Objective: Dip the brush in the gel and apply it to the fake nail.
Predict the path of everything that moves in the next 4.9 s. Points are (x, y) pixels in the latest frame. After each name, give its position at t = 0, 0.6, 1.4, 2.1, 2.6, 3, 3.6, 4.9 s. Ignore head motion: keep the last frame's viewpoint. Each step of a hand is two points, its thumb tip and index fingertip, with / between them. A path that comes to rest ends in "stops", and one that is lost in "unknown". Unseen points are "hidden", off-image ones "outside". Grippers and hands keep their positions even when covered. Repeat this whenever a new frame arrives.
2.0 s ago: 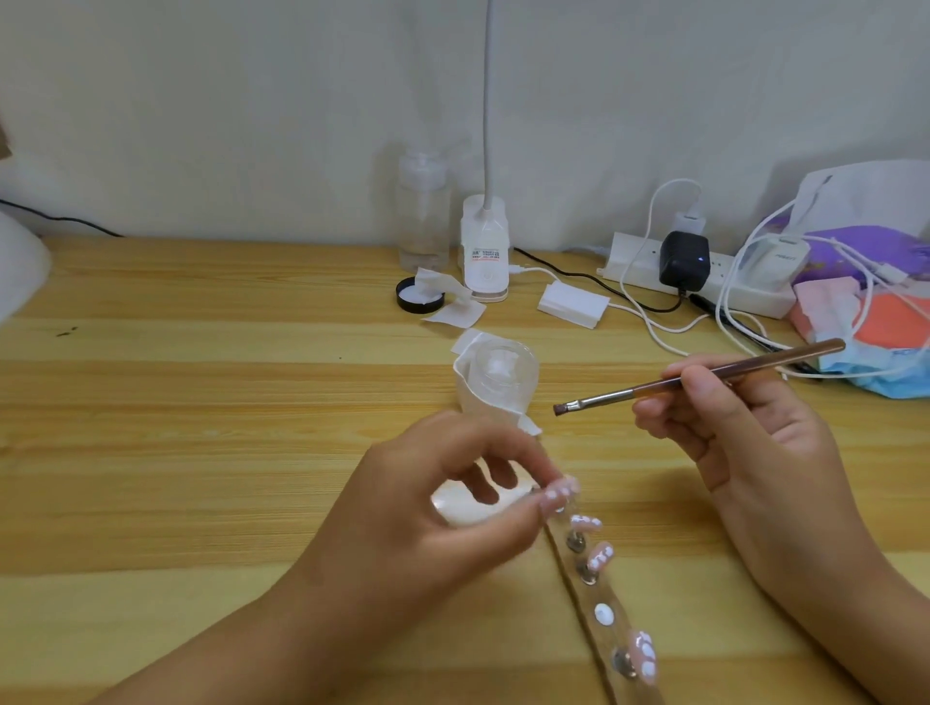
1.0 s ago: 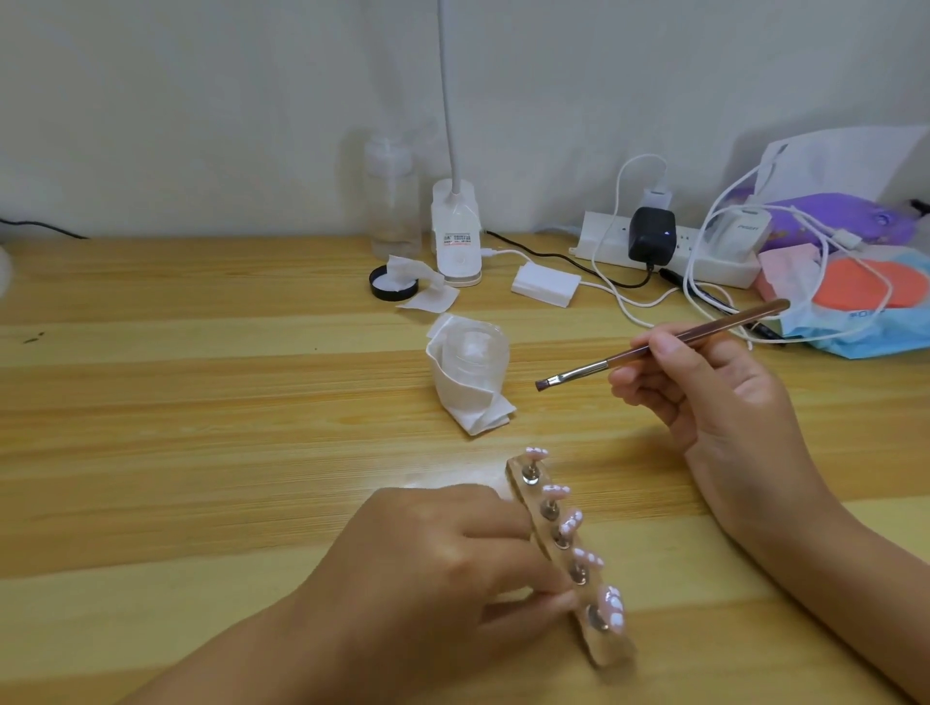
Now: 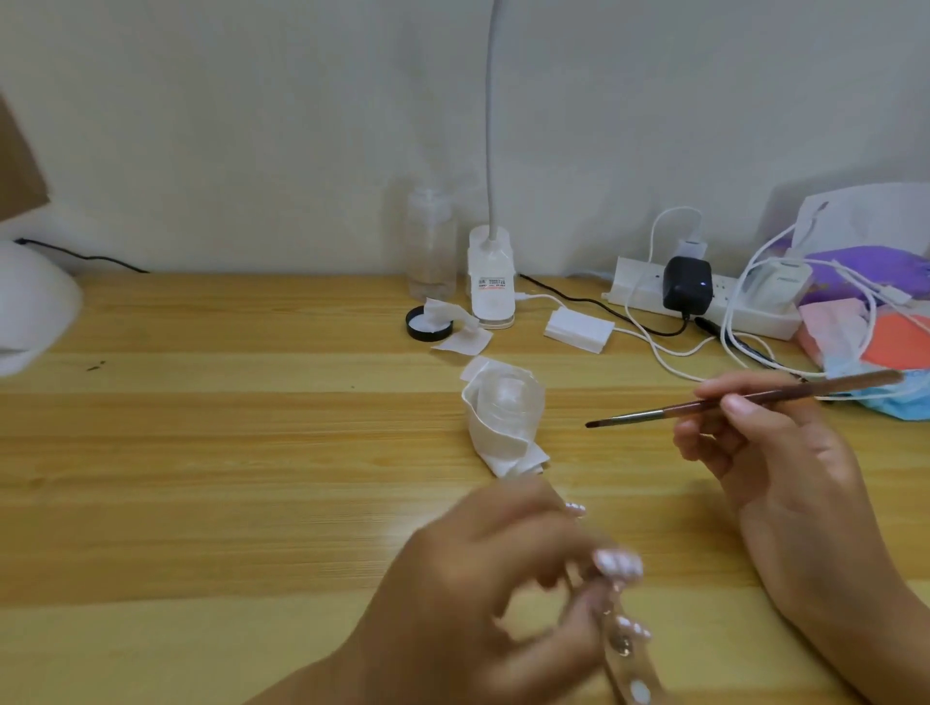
brown-handled nail brush: (744, 400) (655, 314) (561, 355) (547, 373) (590, 345) (622, 334) (620, 337) (729, 439)
large pink fake nail on metal stand: (610, 567) (441, 393) (446, 383) (453, 386) (450, 382) (452, 383) (451, 382) (533, 460)
left hand: (610, 569)/(634, 560) (441, 390)/(471, 392) (449, 383)/(477, 392) (456, 385)/(484, 395) (451, 387)/(482, 389) (454, 389)/(481, 386) (454, 387)/(484, 384) (538, 486)/(541, 476)
right hand: (712, 402)/(702, 398) (634, 315)/(586, 326) (529, 358)/(501, 375) (522, 372)/(508, 391) (559, 341)/(532, 362) (601, 334)/(571, 350) (633, 303)/(610, 327) (723, 440)/(692, 434)

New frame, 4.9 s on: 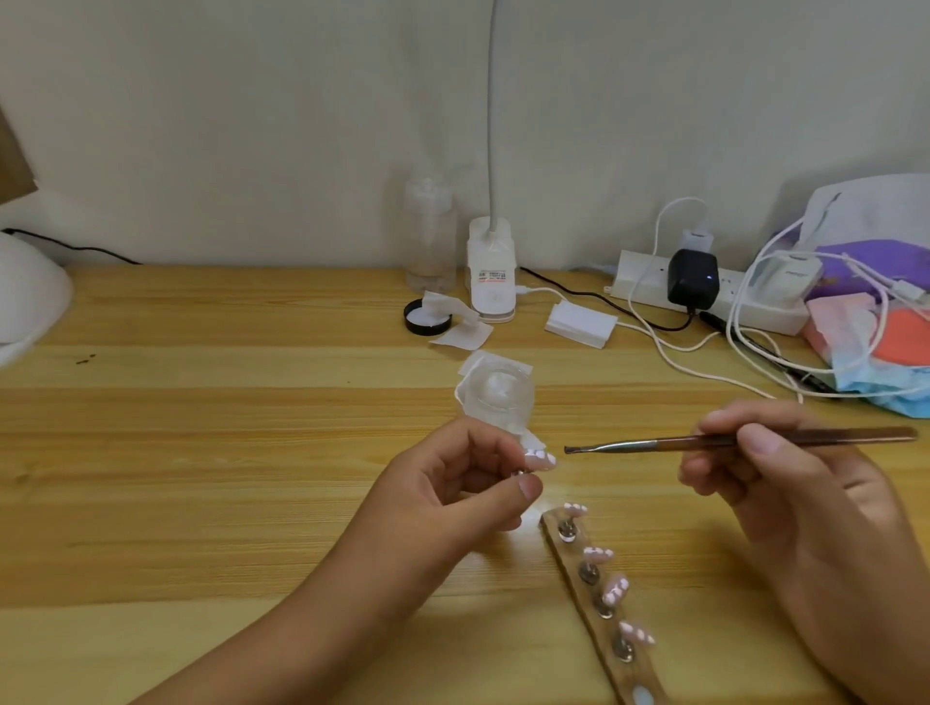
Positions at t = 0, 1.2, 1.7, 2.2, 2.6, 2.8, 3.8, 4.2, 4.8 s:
brown-handled nail brush: (741, 440) (742, 489) (737, 472) (750, 437) (731, 433) (723, 447) (715, 438) (718, 454) (710, 437)
large pink fake nail on metal stand: (535, 461) (536, 466) (534, 467) (540, 464) (546, 473) (551, 484) (555, 492) stops
left hand: (540, 488)/(544, 477) (547, 497)/(539, 485) (548, 500)/(529, 487) (550, 491)/(558, 465) (544, 493)/(549, 479) (550, 503)/(554, 492) (551, 505)/(554, 497) (553, 513)/(557, 509) (550, 507)/(553, 501)
right hand: (735, 441)/(701, 434) (755, 476)/(691, 464) (738, 455)/(681, 442) (740, 447)/(709, 426) (739, 441)/(722, 436) (731, 448)/(714, 449) (716, 435)/(700, 436) (728, 450)/(710, 448) (719, 434)/(699, 435)

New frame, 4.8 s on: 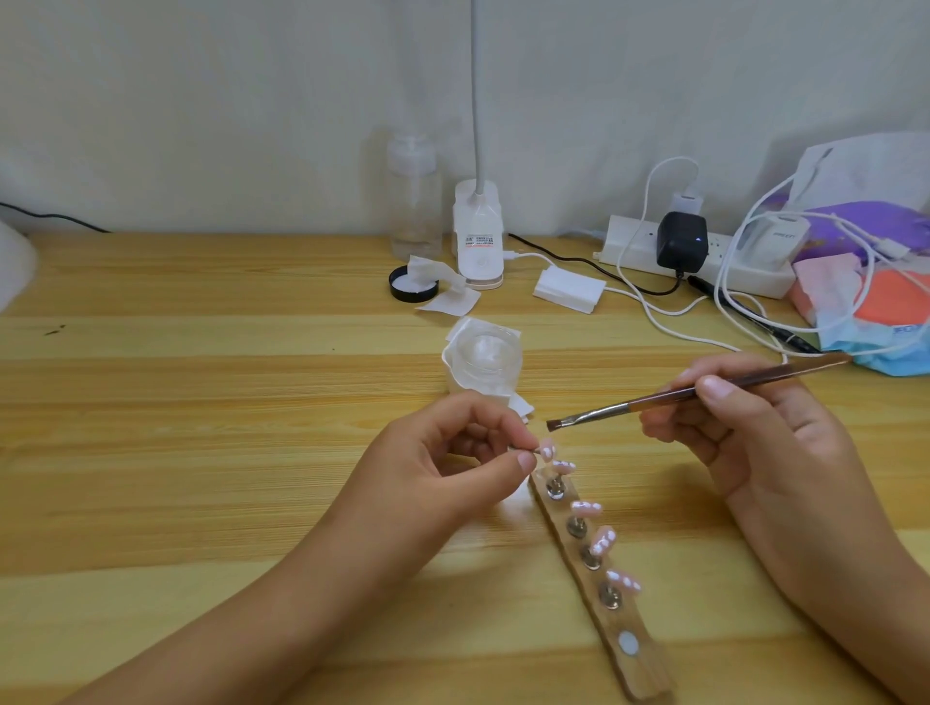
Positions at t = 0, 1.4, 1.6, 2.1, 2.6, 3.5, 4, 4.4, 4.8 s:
left hand: (538, 462)/(541, 456) (548, 464)/(539, 455) (545, 466)/(541, 455) (546, 469)/(535, 454) (552, 470)/(541, 463) (546, 470)/(547, 461) (552, 471)/(551, 467) (555, 481)/(551, 472) (544, 472)/(548, 471)
right hand: (706, 388)/(686, 388) (704, 379)/(682, 388) (726, 406)/(672, 390) (705, 379)/(689, 378) (711, 394)/(677, 395) (719, 403)/(685, 398) (687, 390)/(676, 392) (714, 397)/(679, 397) (689, 377)/(675, 387)

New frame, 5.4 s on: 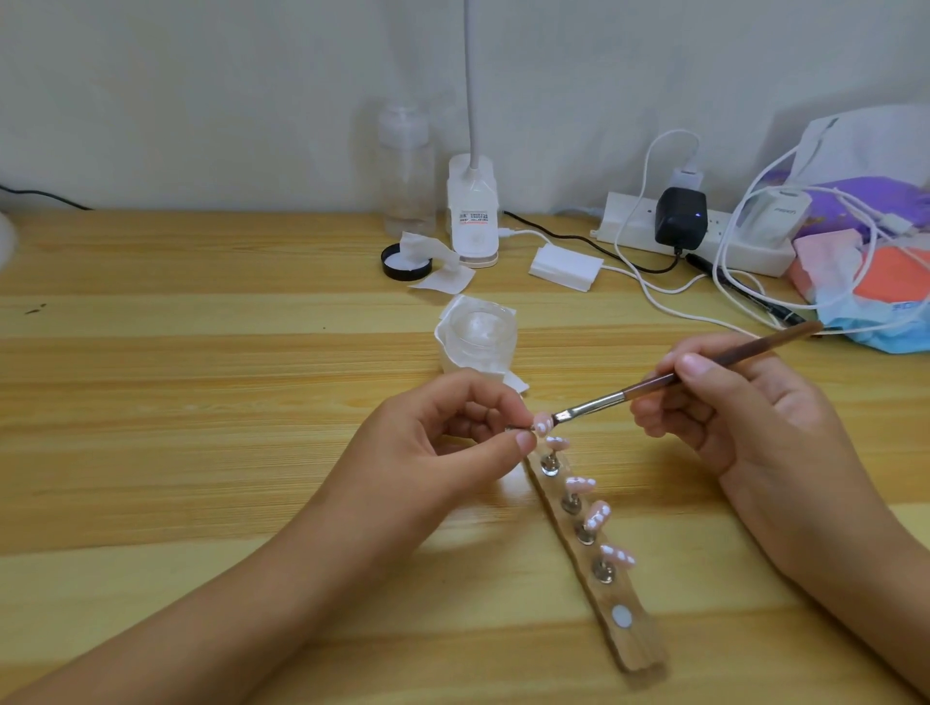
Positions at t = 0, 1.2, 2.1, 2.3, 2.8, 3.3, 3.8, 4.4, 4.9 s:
brown-handled nail brush: (684, 374) (699, 366) (722, 349) (715, 355) (714, 354) (720, 354) (724, 338) (513, 255) (582, 240)
large pink fake nail on metal stand: (539, 424) (536, 416) (587, 501) (673, 650) (639, 622) stops
small pink fake nail on metal stand: (552, 454) (552, 454) (552, 454) (552, 454) (552, 454) (556, 449) (460, 342) (417, 320) (427, 319)
left hand: (549, 448)/(540, 438) (545, 444)/(541, 428) (614, 499)/(608, 493) (686, 621)/(656, 621) (600, 562)/(578, 558) (569, 464)/(567, 441) (478, 340)/(480, 340) (425, 311)/(436, 321) (433, 314)/(443, 320)
right hand: (675, 363)/(669, 365) (693, 359)/(678, 361) (725, 330)/(716, 342) (715, 336)/(712, 345) (711, 337)/(710, 349) (716, 345)/(705, 349) (752, 329)/(715, 321) (486, 270)/(480, 290) (559, 245)/(536, 257)

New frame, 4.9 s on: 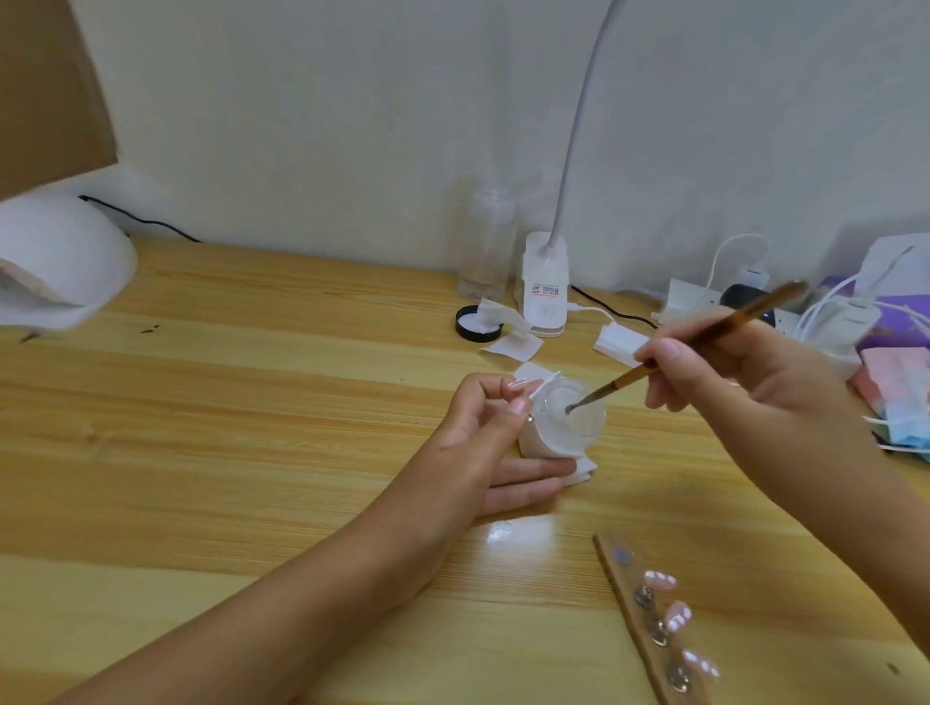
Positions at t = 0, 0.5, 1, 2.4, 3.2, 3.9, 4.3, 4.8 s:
brown-handled nail brush: (686, 347) (786, 416) (751, 464) (787, 468) (795, 471) (799, 465) (782, 476) (793, 462)
small pink fake nail on metal stand: (520, 394) (528, 397) (532, 402) (634, 500) (631, 507) (618, 491) stops
left hand: (527, 391)/(534, 397) (531, 395)/(543, 404) (539, 408)/(552, 406) (638, 510)/(630, 509) (615, 520)/(630, 517) (612, 509)/(616, 512) (618, 516)/(616, 514) (614, 517)/(611, 520)
right hand: (664, 350)/(635, 354) (763, 408)/(738, 392) (718, 465)/(689, 442) (791, 464)/(775, 462) (792, 469)/(775, 471) (793, 461)/(776, 459) (783, 478)/(752, 463) (788, 460)/(768, 457)

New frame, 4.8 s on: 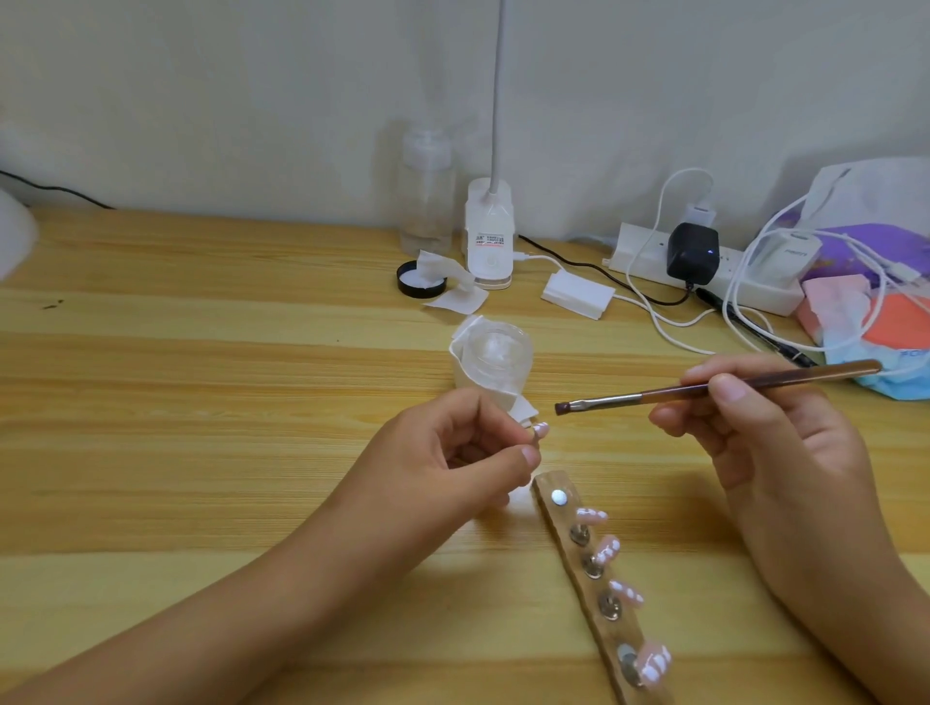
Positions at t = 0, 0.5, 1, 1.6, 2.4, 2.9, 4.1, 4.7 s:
brown-handled nail brush: (718, 388) (686, 396) (715, 380) (698, 405) (729, 381) (727, 381) (518, 277) (690, 317)
small pink fake nail on metal stand: (538, 430) (530, 433) (547, 438) (550, 454) (572, 474) stops
pink dotted fake nail on metal stand: (586, 525) (586, 525) (586, 525) (586, 525) (586, 525) (589, 522) (417, 343) (435, 336)
left hand: (541, 457)/(538, 461) (544, 458)/(541, 456) (553, 453)/(551, 452) (547, 464)/(550, 463) (591, 489)/(580, 475) (600, 546)/(596, 495) (434, 335)/(448, 334) (440, 324)/(450, 328)
right hand: (715, 387)/(693, 384) (711, 389)/(663, 380) (712, 383)/(682, 368) (700, 400)/(682, 403) (727, 374)/(708, 373) (724, 376)/(708, 376) (495, 290)/(492, 307) (692, 321)/(661, 303)

